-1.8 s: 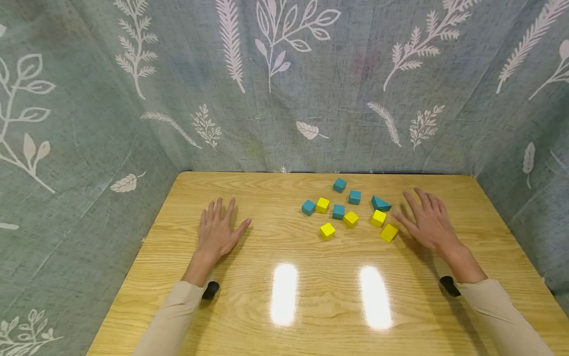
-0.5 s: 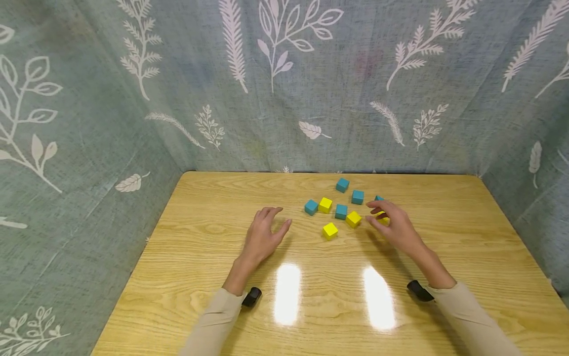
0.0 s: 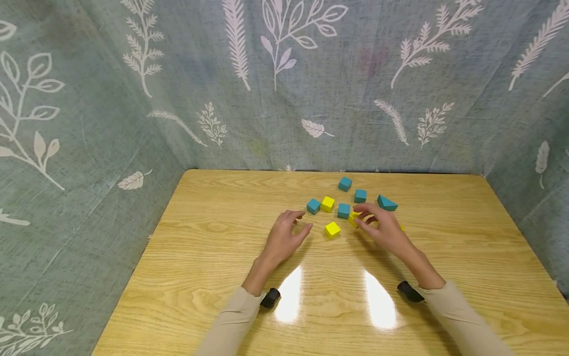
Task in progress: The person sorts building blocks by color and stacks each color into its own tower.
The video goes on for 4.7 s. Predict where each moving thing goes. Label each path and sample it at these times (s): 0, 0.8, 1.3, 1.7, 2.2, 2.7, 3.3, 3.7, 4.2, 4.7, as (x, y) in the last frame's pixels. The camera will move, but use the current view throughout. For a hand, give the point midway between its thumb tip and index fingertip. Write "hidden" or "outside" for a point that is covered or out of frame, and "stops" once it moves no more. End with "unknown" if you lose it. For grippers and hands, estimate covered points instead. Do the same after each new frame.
yellow cube: (333, 230) (332, 229) (329, 231) (320, 235) (310, 241) (299, 248) (285, 248) (279, 248) stops
left hand: (302, 220) (325, 232) (324, 234) (315, 237) (304, 245) (295, 251) (281, 251) (275, 251) stops
right hand: (348, 216) (330, 229) (325, 233) (316, 237) (306, 245) (295, 251) (281, 251) (275, 251) (275, 250) (291, 233)

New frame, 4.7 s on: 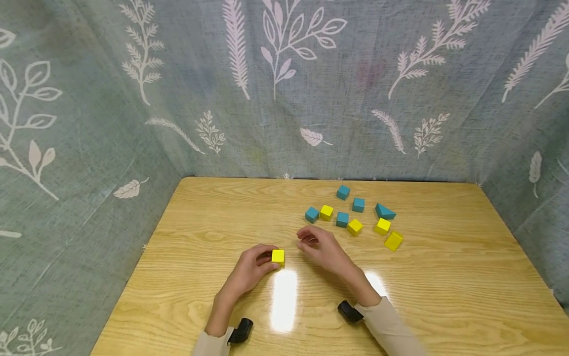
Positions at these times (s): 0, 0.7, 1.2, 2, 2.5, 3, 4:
yellow cube: (326, 213) (326, 213) (325, 212) (322, 218) (314, 231) (303, 243) (290, 257)
right hand: (290, 241) (312, 216) (318, 211) (314, 220) (305, 233) (294, 245) (280, 260)

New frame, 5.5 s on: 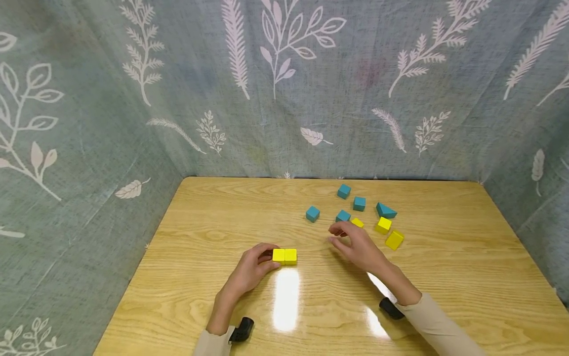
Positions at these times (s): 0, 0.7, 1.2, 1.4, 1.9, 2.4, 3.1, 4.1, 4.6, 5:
yellow cube: (357, 223) (357, 223) (356, 226) (355, 229) (348, 233) (334, 234) (307, 239) (279, 252) stops
right hand: (322, 237) (350, 225) (349, 227) (347, 231) (340, 235) (325, 236) (298, 241) (270, 253) stops

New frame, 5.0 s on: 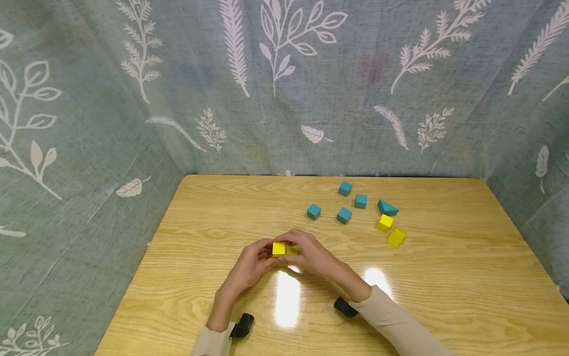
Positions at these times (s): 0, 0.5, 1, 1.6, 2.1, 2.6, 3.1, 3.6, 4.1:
right hand: (269, 252) (284, 246) (303, 240) (329, 233) (350, 226) (365, 222) (375, 225) (375, 226) (369, 227)

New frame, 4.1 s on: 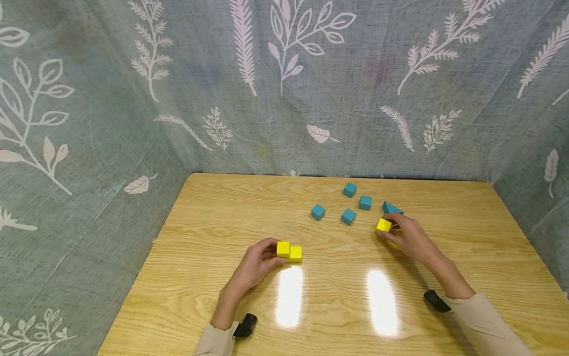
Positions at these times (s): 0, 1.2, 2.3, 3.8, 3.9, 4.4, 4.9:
yellow cube: (383, 226) (340, 234) (302, 244) (297, 248) stops
right hand: (375, 227) (331, 234) (292, 247) (286, 251) (287, 251) (310, 249) (336, 245)

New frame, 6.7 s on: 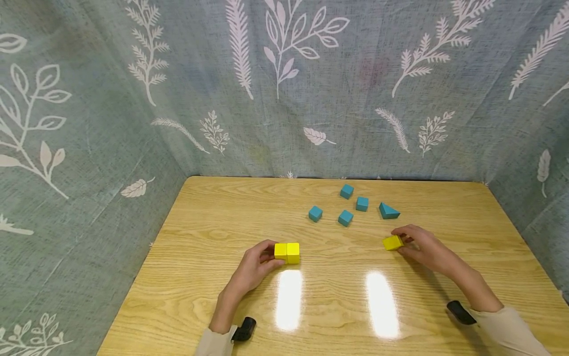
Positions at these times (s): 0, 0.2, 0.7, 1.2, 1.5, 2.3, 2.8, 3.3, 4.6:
yellow triangular block: (393, 242) (390, 243) (376, 241) (358, 240) (348, 238) (315, 240) (296, 244) (285, 247) (289, 247)
left hand: (277, 257) (277, 257) (276, 258) (276, 257) (276, 257) (277, 257) (277, 257) (278, 257) (283, 243)
right hand: (390, 244) (387, 245) (373, 244) (356, 243) (345, 241) (310, 243) (291, 246) (278, 249) (298, 242)

